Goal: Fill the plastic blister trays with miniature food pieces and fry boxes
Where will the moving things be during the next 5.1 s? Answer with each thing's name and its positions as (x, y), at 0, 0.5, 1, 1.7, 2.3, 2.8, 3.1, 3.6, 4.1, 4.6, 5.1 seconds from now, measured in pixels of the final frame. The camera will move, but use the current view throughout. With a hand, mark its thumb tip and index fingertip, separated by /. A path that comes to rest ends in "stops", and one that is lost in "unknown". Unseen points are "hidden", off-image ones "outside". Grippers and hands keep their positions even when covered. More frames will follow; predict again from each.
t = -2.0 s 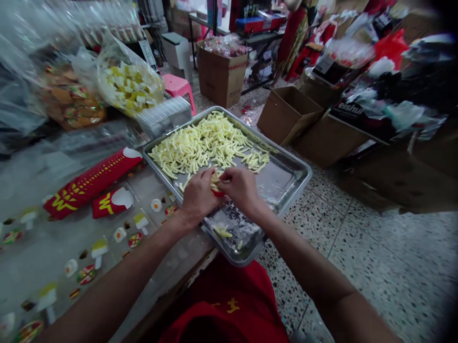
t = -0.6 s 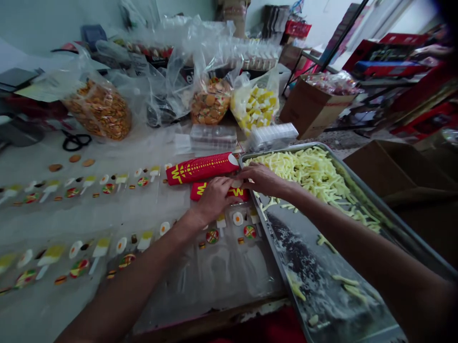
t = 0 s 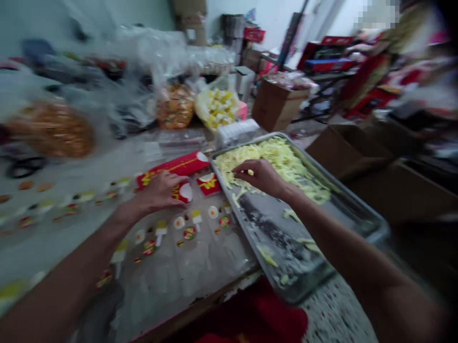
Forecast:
small red fry box: (180, 192) hidden hidden (251, 204) (262, 212) (280, 222) (263, 213) (232, 203) (233, 203) (267, 214) (276, 209)
right hand: (236, 171)/(233, 171) (307, 219)/(303, 212) (321, 250)/(319, 253) (278, 198)/(276, 199) (279, 215)/(278, 212) (292, 224)/(286, 226) (288, 187)/(283, 186) (277, 184)/(277, 185) (270, 193)/(267, 196) (281, 213)/(280, 217) (311, 204)/(311, 199)

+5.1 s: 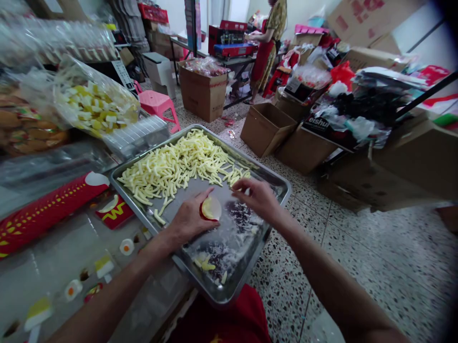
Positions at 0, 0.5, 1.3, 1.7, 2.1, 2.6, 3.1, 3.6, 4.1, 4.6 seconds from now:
small red fry box: (210, 210) (179, 209) (170, 202) (171, 206) (171, 211) (185, 210) (179, 201) (174, 199) (188, 200) (200, 202)
left hand: (221, 222)/(216, 188) (196, 222)/(183, 185) (187, 215)/(174, 178) (188, 220)/(175, 181) (179, 220)/(173, 188) (190, 215)/(194, 193) (196, 208)/(182, 178) (191, 205)/(172, 175) unknown
right hand: (230, 196)/(229, 191) (229, 190)/(229, 189) (236, 200)/(215, 193) (228, 201)/(222, 206) (203, 211)/(200, 210) (190, 205)/(188, 208) (184, 199)/(183, 205) (239, 190)/(238, 191) (229, 183)/(226, 187) (200, 198)/(204, 198)

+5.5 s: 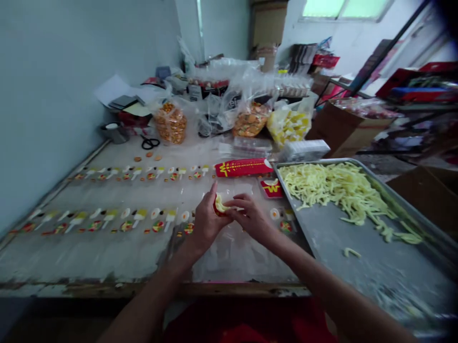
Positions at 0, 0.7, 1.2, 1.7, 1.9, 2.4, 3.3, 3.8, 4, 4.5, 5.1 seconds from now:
small red fry box: (220, 205) (249, 185) (248, 190) (247, 188) stops
left hand: (234, 214)/(217, 183) (241, 195)/(244, 179) (251, 198)/(248, 188) (249, 204)/(249, 182) (249, 201)/(247, 185) (251, 203)/(246, 184) (241, 170)/(239, 171) (237, 177)/(236, 173) (241, 182)/(242, 179) stops
right hand: (227, 212)/(223, 209) (248, 180)/(251, 183) (250, 187)/(250, 188) (255, 192)/(248, 180) (250, 192)/(247, 183) (260, 176)/(259, 173) (261, 164)/(259, 166) (248, 179)/(248, 182) (247, 180)/(249, 181) (252, 172)/(250, 173) (248, 170)/(252, 173)

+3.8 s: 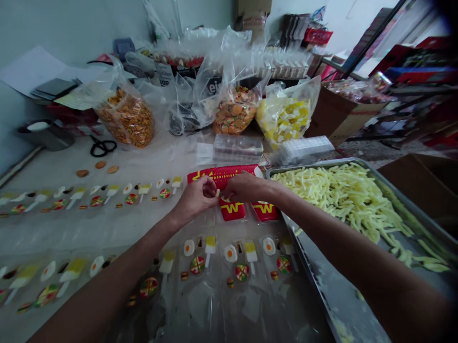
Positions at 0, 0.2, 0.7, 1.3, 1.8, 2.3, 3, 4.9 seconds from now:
long stack of red fry boxes: (223, 176) (223, 176) (223, 176) (223, 176) (223, 176) (223, 176) (221, 175) (235, 185)
left hand: (218, 199)/(217, 192) (223, 204)/(226, 198) (224, 202)/(227, 201) (226, 204)/(226, 198) (262, 180)/(266, 177) (233, 183)/(231, 184) (259, 188)/(252, 163) (382, 290)/(388, 243)
right hand: (233, 198)/(234, 203) (232, 199)/(234, 200) (237, 189)/(236, 190) (232, 188)/(238, 191) (286, 188)/(280, 182) (364, 191)/(357, 186) (277, 180)/(273, 184) (439, 274)/(436, 279)

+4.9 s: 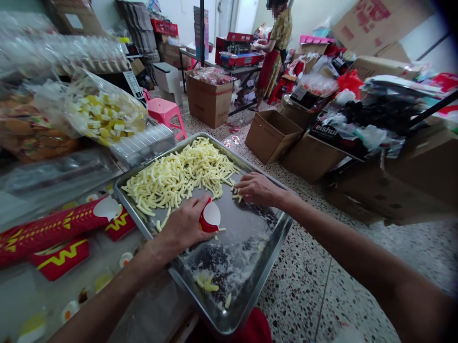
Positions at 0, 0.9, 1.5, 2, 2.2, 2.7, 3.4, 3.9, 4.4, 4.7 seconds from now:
small red fry box: (210, 217) (224, 217) (203, 214) (196, 221) (197, 222) (199, 217) (201, 169) (165, 196) (190, 204) (204, 217)
small red fry box: hidden hidden hidden (205, 208) (208, 209) (217, 199) (87, 193) stops
left hand: (216, 231)/(212, 195) (228, 224)/(223, 200) (208, 218)/(209, 197) (205, 216)/(202, 194) (207, 219)/(207, 194) (203, 223)/(198, 189) (202, 182)/(191, 148) (182, 206)/(159, 171) (197, 216)/(183, 187) (206, 228)/(203, 207)
right hand: (245, 195)/(246, 198) (226, 217)/(227, 224) (210, 212)/(210, 212) (207, 209)/(204, 212) (209, 211)/(206, 216) (218, 196)/(219, 200) (198, 159)/(197, 166) (227, 193)/(229, 193) (228, 198)/(228, 197) (227, 199)/(226, 197)

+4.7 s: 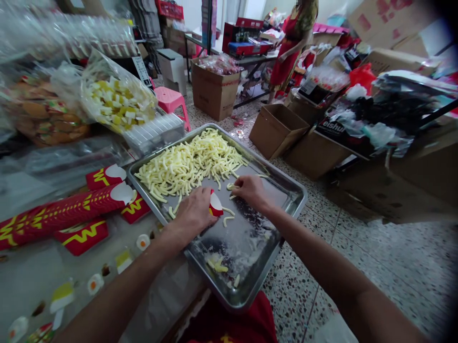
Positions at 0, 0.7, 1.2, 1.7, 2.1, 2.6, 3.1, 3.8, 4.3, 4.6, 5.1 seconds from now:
small red fry box: (214, 205) (216, 200) (205, 196) (193, 191) (196, 204) (214, 207) (199, 199) (194, 197) (192, 200) (195, 199) (195, 206)
left hand: (216, 216)/(213, 196) (224, 212)/(222, 188) unknown
right hand: (235, 190)/(234, 188) (222, 205)/(216, 204) (251, 174)/(251, 175) (245, 180)/(244, 180) (229, 209)/(227, 211) (218, 207)/(215, 211) (205, 198)/(201, 190) (250, 174)/(249, 173) (240, 210)/(240, 211) (243, 198)/(242, 196) (233, 201)/(230, 202)

